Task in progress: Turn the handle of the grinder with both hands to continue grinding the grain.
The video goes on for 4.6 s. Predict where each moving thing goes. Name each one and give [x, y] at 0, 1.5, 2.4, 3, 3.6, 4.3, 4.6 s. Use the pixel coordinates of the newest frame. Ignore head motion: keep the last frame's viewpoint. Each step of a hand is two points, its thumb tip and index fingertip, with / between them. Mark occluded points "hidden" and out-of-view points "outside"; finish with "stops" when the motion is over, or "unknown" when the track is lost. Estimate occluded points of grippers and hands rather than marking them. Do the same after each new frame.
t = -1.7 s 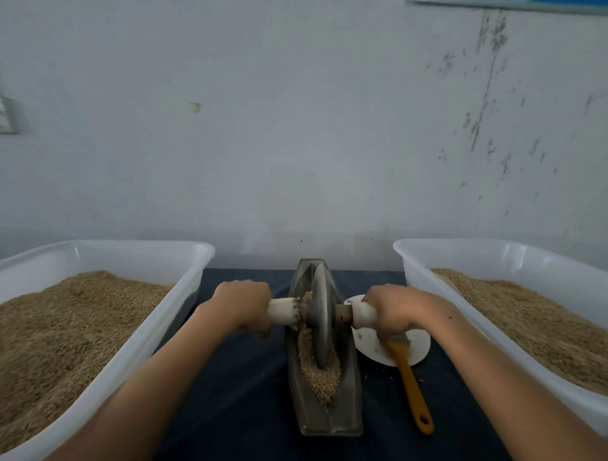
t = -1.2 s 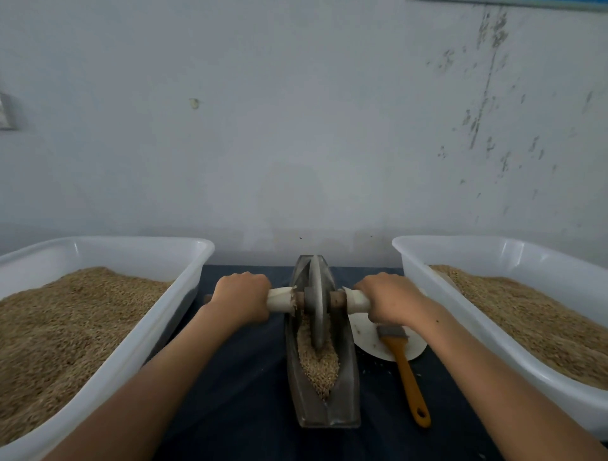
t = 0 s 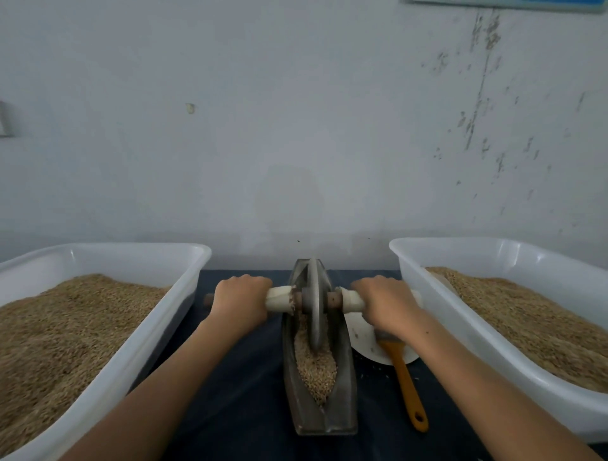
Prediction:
left hand: [265, 300]/[264, 290] [265, 292]/[264, 283] [262, 298]/[263, 286] [264, 291]/[266, 283] [259, 307]/[259, 293] [259, 305]/[259, 292] [259, 313]/[258, 296]
right hand: [365, 305]/[356, 301] [362, 297]/[355, 296] [367, 320]/[356, 312] [363, 303]/[353, 299] [367, 313]/[357, 307] stops

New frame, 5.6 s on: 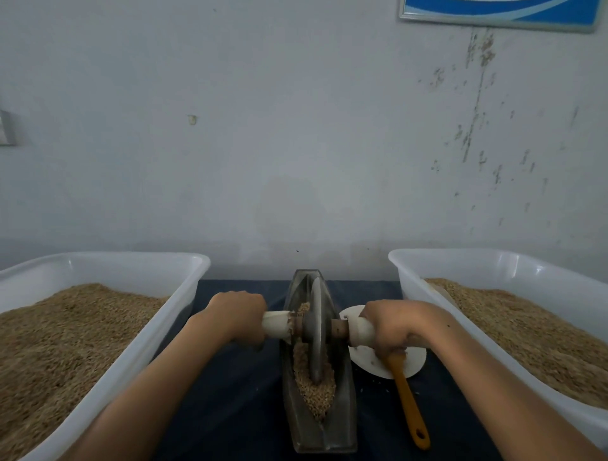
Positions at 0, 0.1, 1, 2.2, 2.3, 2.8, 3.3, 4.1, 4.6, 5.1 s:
metal grinding wheel with white handles: [317, 328] [317, 325] [314, 313] [318, 325] [317, 322] [314, 326] [315, 309] [314, 310] [315, 318] [314, 323]
left hand: [259, 340]/[258, 315] [261, 335]/[259, 312] [265, 311]/[264, 298] [260, 336]/[259, 310] [262, 326]/[261, 306] [258, 341]/[257, 318] [269, 303]/[267, 293] [267, 305]/[267, 294] [264, 319]/[263, 305] [260, 338]/[259, 316]
right hand: [382, 353]/[364, 337] [379, 348]/[364, 332] [366, 321]/[357, 315] [385, 350]/[367, 336] [380, 345]/[363, 329] [376, 343]/[360, 327] [364, 314]/[355, 311] [363, 317]/[354, 312] [370, 332]/[359, 322] [374, 344]/[360, 325]

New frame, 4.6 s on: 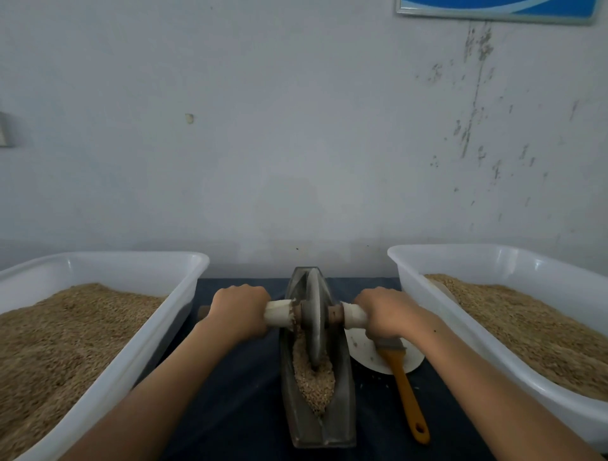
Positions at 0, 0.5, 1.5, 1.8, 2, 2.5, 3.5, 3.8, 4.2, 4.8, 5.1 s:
left hand: [263, 317]/[262, 302] [260, 336]/[259, 313] [261, 321]/[260, 303] [262, 314]/[261, 300] [259, 343]/[255, 324] [262, 305]/[262, 293] [256, 336]/[255, 311] [261, 306]/[261, 294] [257, 342]/[256, 321] [261, 320]/[261, 301] [264, 320]/[260, 302]
right hand: [370, 328]/[358, 319] [373, 340]/[359, 321] [365, 324]/[355, 316] [364, 318]/[353, 310] [382, 346]/[365, 332] [363, 312]/[353, 308] [384, 347]/[365, 334] [360, 306]/[354, 304] [383, 344]/[365, 330] [374, 332]/[359, 320] [381, 342]/[365, 331]

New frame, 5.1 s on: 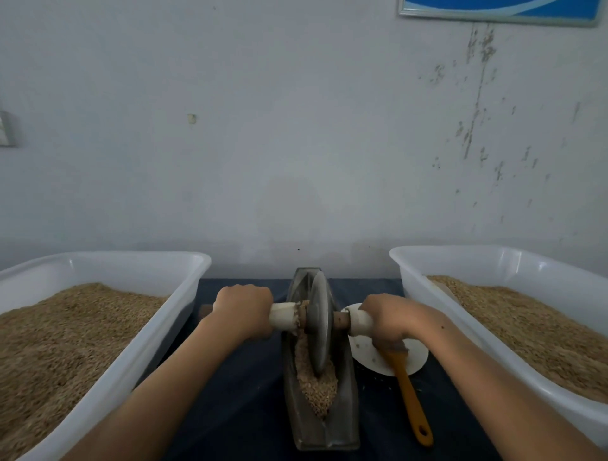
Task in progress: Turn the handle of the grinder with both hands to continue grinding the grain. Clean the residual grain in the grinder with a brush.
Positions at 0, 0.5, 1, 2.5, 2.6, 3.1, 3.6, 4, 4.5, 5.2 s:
metal grinding wheel with white handles: [319, 319] [317, 320] [314, 308] [309, 309] [306, 305] [303, 290] [287, 287] [283, 283] [289, 286] [283, 282]
orange-handled brush: [404, 382] [404, 382] [404, 382] [404, 380] [403, 380] [407, 306] [345, 326] [329, 310] [336, 322] [317, 287]
left hand: [265, 321]/[262, 303] [262, 331]/[260, 309] [265, 303]/[266, 294] [269, 335]/[262, 330] [269, 337]/[261, 336] [282, 328]/[271, 325] [271, 332]/[263, 321] [269, 326]/[259, 316] [271, 330]/[262, 315] [265, 326]/[256, 313]
right hand: [383, 343]/[367, 332] [379, 343]/[363, 329] [364, 310]/[355, 307] [409, 364]/[373, 346] [413, 374]/[373, 350] [403, 307]/[397, 313] [340, 297]/[342, 307] [323, 285]/[326, 297] [328, 298]/[335, 311] [317, 277]/[317, 284]

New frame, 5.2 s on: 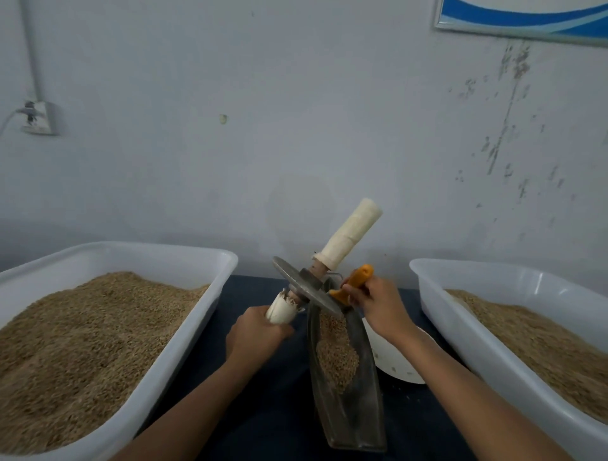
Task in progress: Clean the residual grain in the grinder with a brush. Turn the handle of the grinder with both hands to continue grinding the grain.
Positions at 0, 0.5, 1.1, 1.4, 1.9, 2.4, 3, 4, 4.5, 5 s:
metal grinding wheel with white handles: [308, 286] [307, 285] [308, 286] [312, 288] [322, 301] [331, 314] [337, 320] [336, 311] [335, 323] [335, 322]
orange-handled brush: [342, 294] [347, 288] [399, 328] [411, 384] stops
left hand: [290, 327]/[280, 313] [290, 327]/[279, 312] [291, 329]/[281, 315] [293, 330]/[284, 315] [302, 339]/[295, 323] [290, 311]/[286, 303] [297, 316]/[295, 306] [298, 302]/[297, 292] [286, 330]/[287, 311] [287, 324]/[288, 305]
right hand: [343, 284]/[341, 290] [347, 277]/[345, 285] [399, 331]/[391, 322] [425, 387]/[386, 352] [376, 277]/[354, 274] [367, 324]/[360, 306] [374, 321]/[362, 312] [373, 312]/[364, 305] [380, 330]/[367, 320] [380, 334]/[367, 321]

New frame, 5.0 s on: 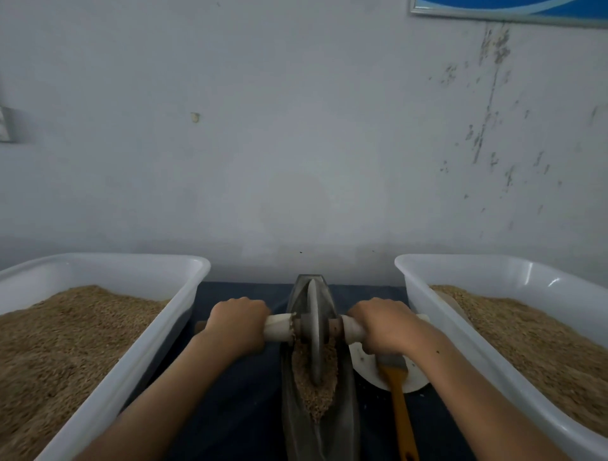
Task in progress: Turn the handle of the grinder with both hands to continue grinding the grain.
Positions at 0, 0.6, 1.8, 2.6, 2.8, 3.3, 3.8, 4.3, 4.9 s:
left hand: [262, 334]/[265, 313] [270, 311]/[268, 299] [264, 323]/[266, 309] [267, 317]/[267, 304] [266, 317]/[264, 306] [263, 326]/[262, 309] [259, 349]/[256, 321] [260, 333]/[260, 312] [266, 315]/[267, 303]
right hand: [362, 340]/[348, 326] [357, 320]/[345, 311] [359, 328]/[343, 321] [356, 318]/[343, 313] [356, 318]/[346, 313] [359, 326]/[345, 321] [364, 350]/[352, 336] [359, 326]/[347, 319] [357, 315]/[349, 314]

